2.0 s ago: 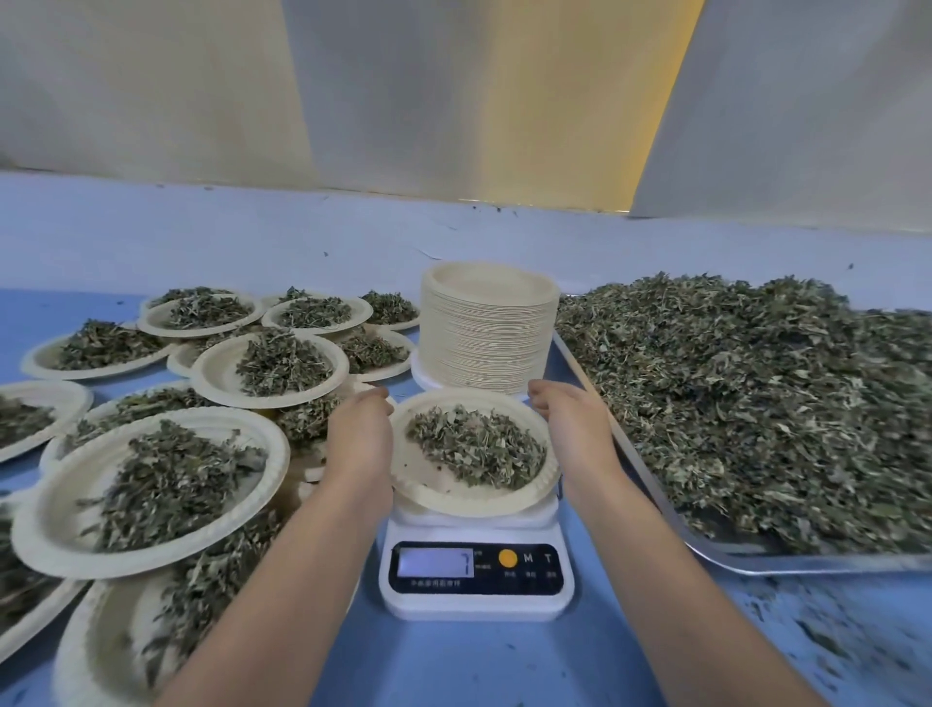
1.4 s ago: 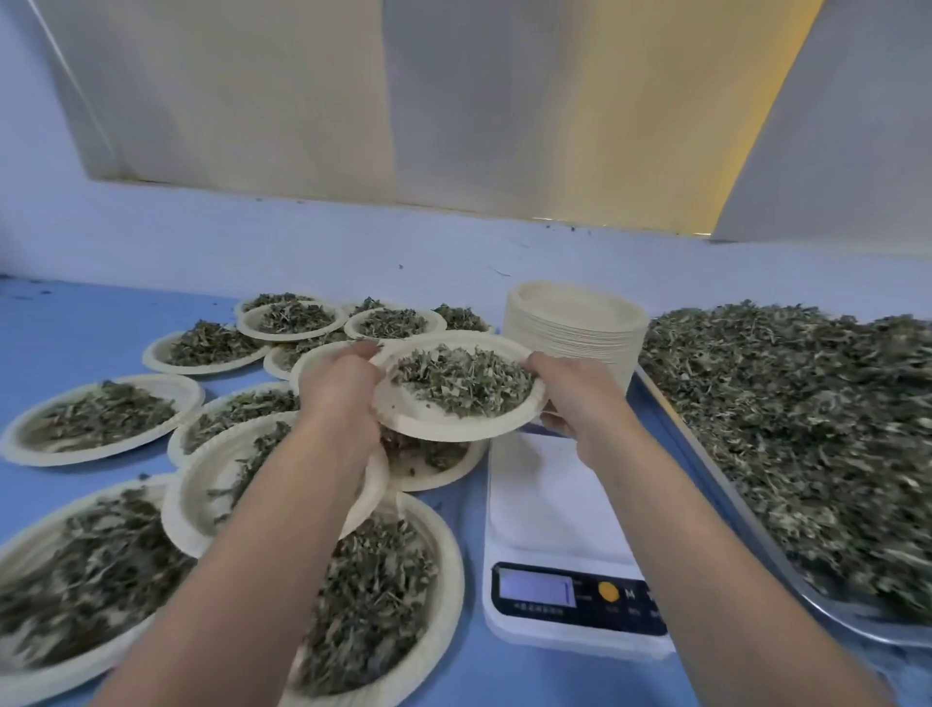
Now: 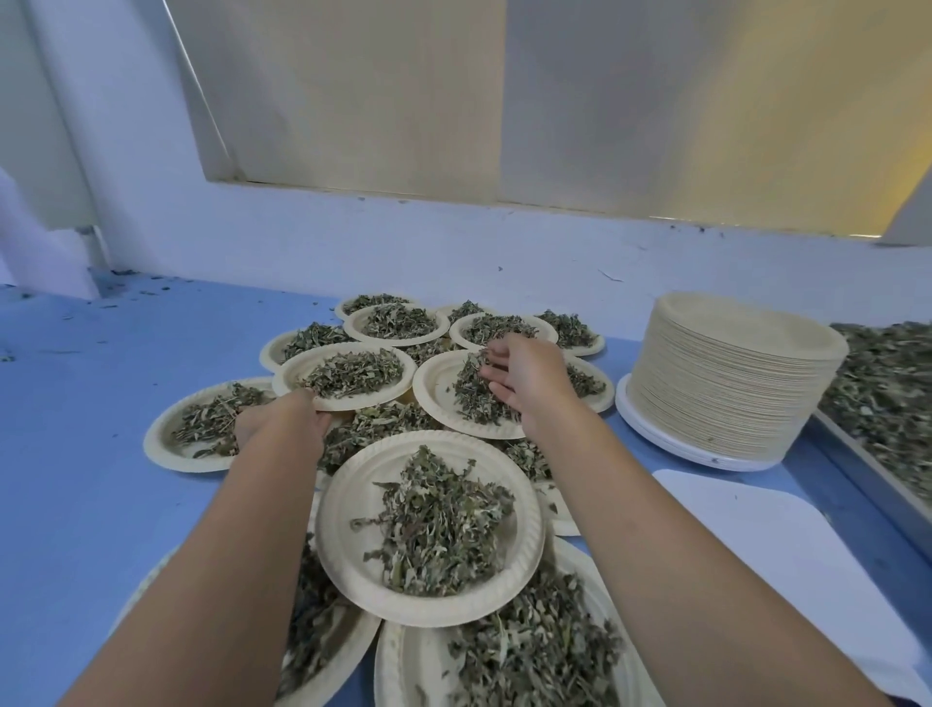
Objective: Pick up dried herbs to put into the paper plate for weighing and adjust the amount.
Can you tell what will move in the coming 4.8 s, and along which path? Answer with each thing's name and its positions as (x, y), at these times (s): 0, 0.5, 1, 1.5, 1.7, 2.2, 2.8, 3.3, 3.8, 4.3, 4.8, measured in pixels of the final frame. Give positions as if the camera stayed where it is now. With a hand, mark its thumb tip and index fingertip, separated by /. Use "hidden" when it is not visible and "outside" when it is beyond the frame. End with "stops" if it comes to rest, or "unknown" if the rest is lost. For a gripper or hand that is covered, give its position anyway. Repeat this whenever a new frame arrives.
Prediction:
paper plate: (750, 327) (750, 327) (750, 327) (768, 317) (787, 295) (814, 342) (810, 538) (798, 551) (880, 585) stops
left hand: (304, 388)/(305, 395) (374, 400)/(351, 387) (651, 352)/(678, 351) (670, 365)/(701, 359) (669, 365)/(698, 361) (683, 371)/(705, 391) (630, 430)/(634, 480) (609, 442)/(622, 497) (854, 452)/(844, 490) outside (900, 460)/outside
right hand: (500, 349)/(488, 347) (570, 352)/(551, 346) (758, 313)/(741, 302) (746, 335)/(727, 348) (775, 319)/(739, 311) (793, 361)/(767, 327) (878, 458)/(868, 505) (861, 476)/(856, 526) outside outside/(929, 509) outside

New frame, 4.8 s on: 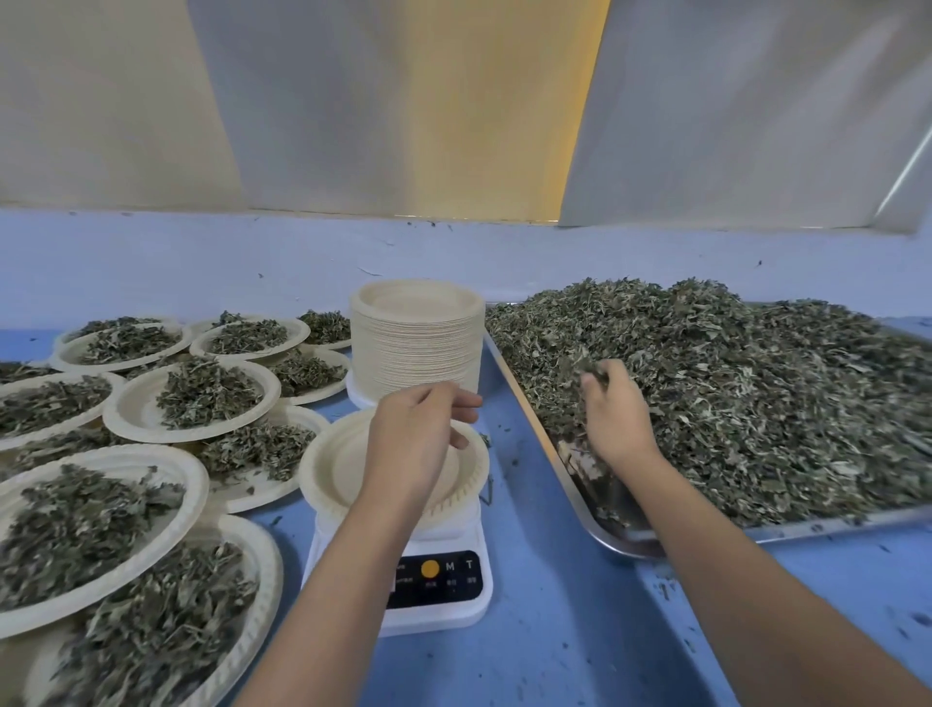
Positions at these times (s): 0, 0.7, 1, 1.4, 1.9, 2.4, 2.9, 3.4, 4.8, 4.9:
handful of dried herbs: (594, 376) (354, 386) (374, 400) (354, 393) (353, 406) (329, 394) (342, 394) (373, 468) stops
left hand: (451, 383)/(482, 399) (320, 323)/(350, 327) (376, 365)/(391, 363) (396, 356)/(410, 374) (363, 376)/(362, 354) (354, 366)/(349, 347) (367, 365)/(374, 355) (336, 353)/(343, 346) (377, 342)/(392, 345) (364, 339)/(395, 350)
right hand: (587, 370)/(586, 365) (371, 379)/(362, 361) (368, 404)/(395, 323) (351, 414)/(372, 333) (405, 412)/(384, 346) (414, 404)/(389, 366) (366, 400)/(355, 359) (382, 396)/(382, 394) (411, 369)/(401, 380) (413, 370)/(402, 381)

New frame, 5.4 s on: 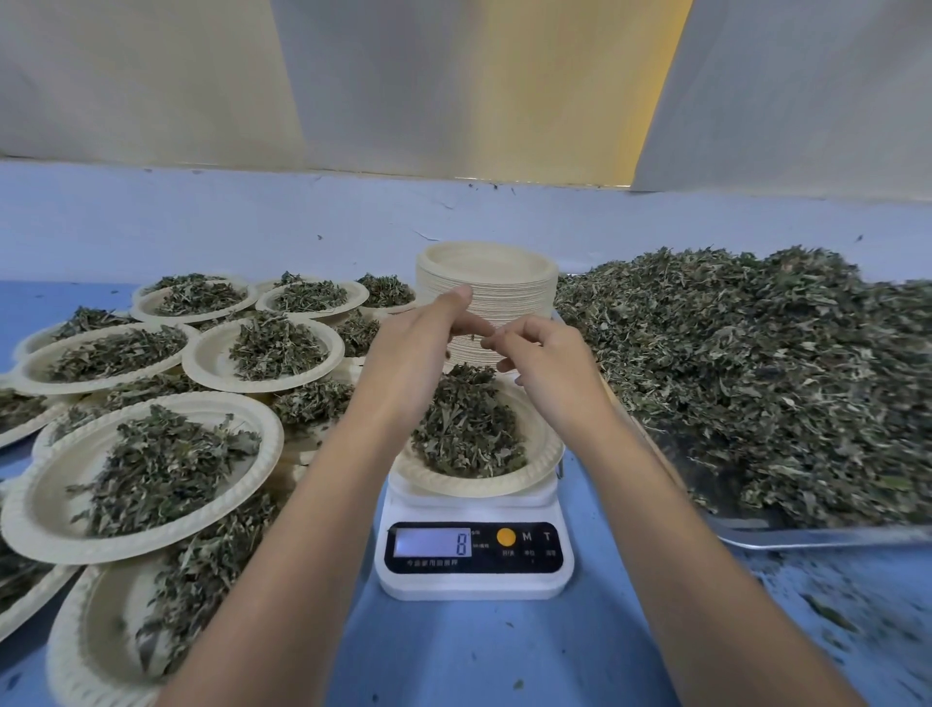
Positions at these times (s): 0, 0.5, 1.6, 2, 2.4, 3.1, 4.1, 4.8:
small clump of dried herbs: hidden hidden (461, 321) (447, 333) (433, 351) (402, 350) (426, 351) (395, 354)
left hand: (460, 283)/(498, 321) (438, 291)/(472, 310) (418, 317)/(457, 327) (426, 318)/(464, 314) (437, 331)/(458, 324) (398, 319)/(412, 317) (439, 322)/(451, 315) (394, 321)/(412, 311)
right hand: (495, 333)/(481, 342) (477, 333)/(466, 327) (451, 302)/(449, 299) (445, 310)/(432, 309) (439, 339)/(420, 294) (475, 319)/(463, 291) (423, 352)/(423, 327) (482, 320)/(479, 324)

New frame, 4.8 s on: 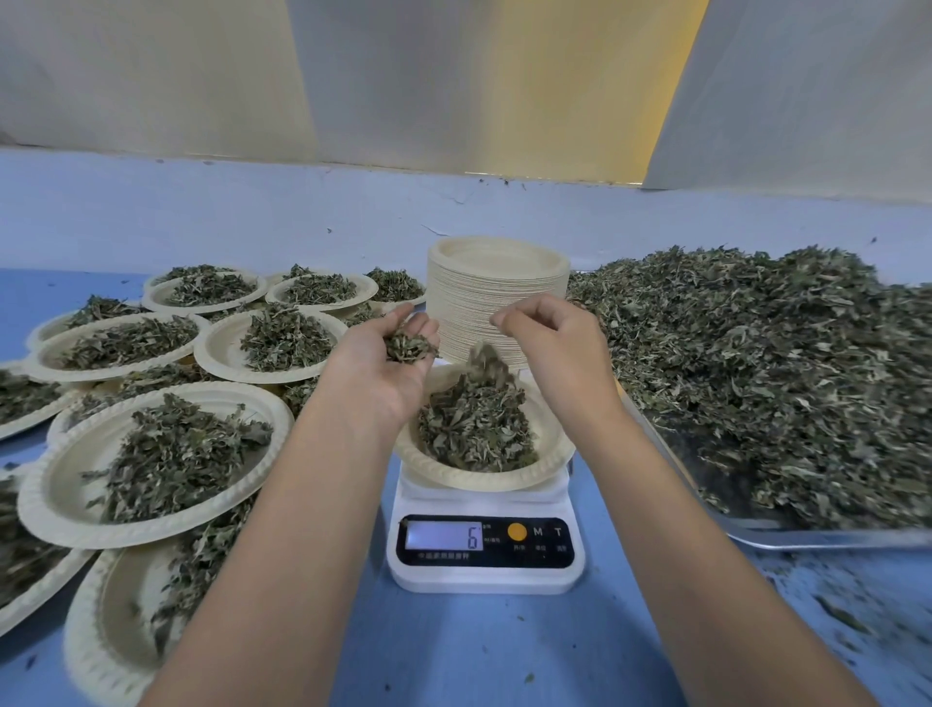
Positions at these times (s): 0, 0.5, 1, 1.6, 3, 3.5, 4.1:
small clump of dried herbs: (408, 347) (426, 347) (443, 342) (406, 342) hidden hidden hidden
left hand: (407, 314)/(425, 305) (435, 316)/(450, 309) (449, 312)/(466, 302) (418, 319)/(436, 305) (723, 345)/(743, 343) (730, 309)/(716, 341) (604, 302)/(600, 270)
right hand: (496, 315)/(492, 319) (490, 315)/(485, 307) (446, 350)/(440, 327) (481, 304)/(486, 298) (709, 354)/(708, 351) (714, 370)/(706, 342) (622, 345)/(608, 323)

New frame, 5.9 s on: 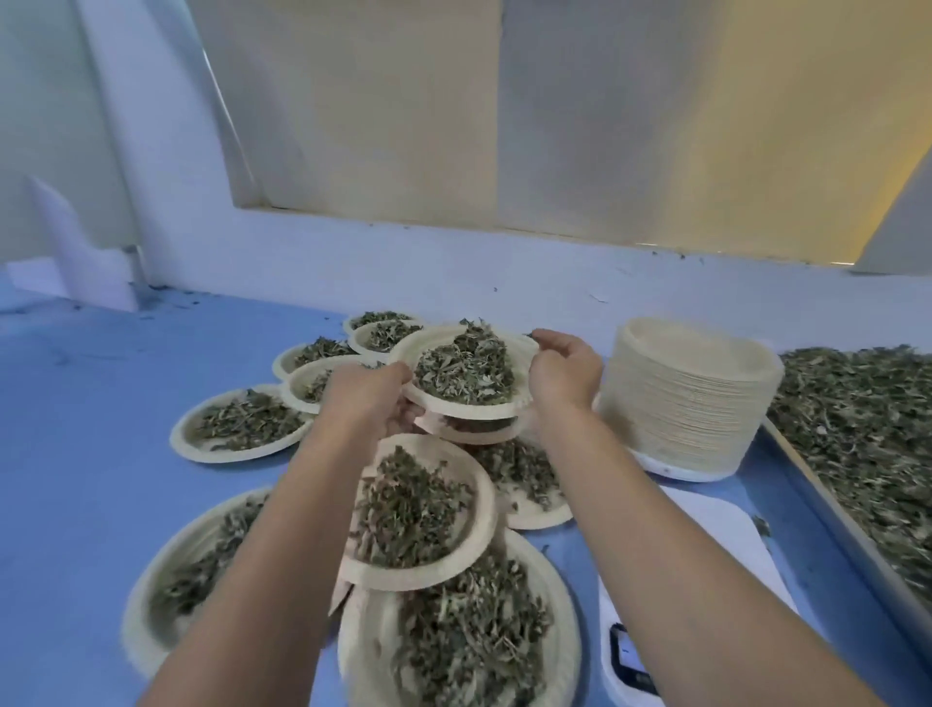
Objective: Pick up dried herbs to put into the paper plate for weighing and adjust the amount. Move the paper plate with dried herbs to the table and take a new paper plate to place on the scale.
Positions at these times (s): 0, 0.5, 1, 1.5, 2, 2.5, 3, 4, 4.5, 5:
paper plate: (469, 370) (321, 290) (306, 318) (310, 313) stops
paper plate: (700, 351) (700, 351) (700, 351) (700, 351) (700, 351) (700, 351) (698, 350) (723, 423) (691, 523) (710, 549)
handful of dried herbs: (466, 366) (325, 289) (312, 315) stops
left hand: (406, 373)/(407, 386) (297, 300)/(297, 305) (299, 312)/(307, 324) (313, 308)/(301, 320) (354, 291)/(367, 289) (569, 311)/(595, 305) (616, 350)/(643, 340) (642, 419)/(655, 394) (588, 431)/(587, 478) (581, 439)/(572, 478)
right hand: (545, 369)/(535, 332) (430, 294)/(422, 301) (427, 296)/(417, 290) (412, 289)/(399, 283) (439, 279)/(426, 273) (677, 314)/(659, 310) (687, 359)/(677, 370) (845, 390)/(839, 356) (804, 486)/(786, 511) (818, 491)/(800, 518)

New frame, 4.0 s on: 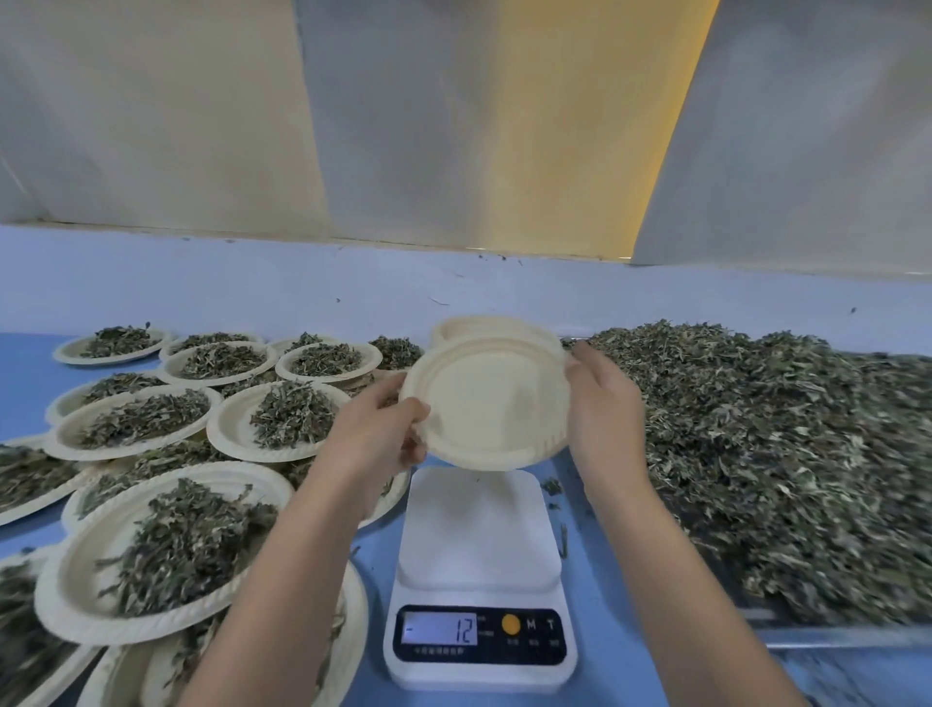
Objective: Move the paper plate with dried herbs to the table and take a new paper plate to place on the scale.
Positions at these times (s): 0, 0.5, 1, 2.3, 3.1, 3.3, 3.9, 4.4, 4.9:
paper plate: (489, 401) (472, 494) (478, 515) stops
handful of dried herbs: hidden hidden hidden (630, 431) (554, 381) (476, 429) (469, 456) (460, 442) (437, 414)
left hand: (423, 409)/(431, 384) (387, 428)/(391, 472) (380, 436)/(377, 475) (554, 402)/(585, 422) (429, 380)/(456, 376) (427, 376)/(453, 386) (453, 395)/(463, 388) (424, 387)/(436, 372) (421, 382)/(433, 367)
right hand: (569, 360)/(571, 333) (560, 444)/(555, 468) (573, 446)/(566, 471) (602, 441)/(606, 443) (560, 344)/(539, 336) (466, 378)/(452, 393) (467, 390)/(432, 395) (490, 405)/(467, 409) (483, 377)/(457, 380)

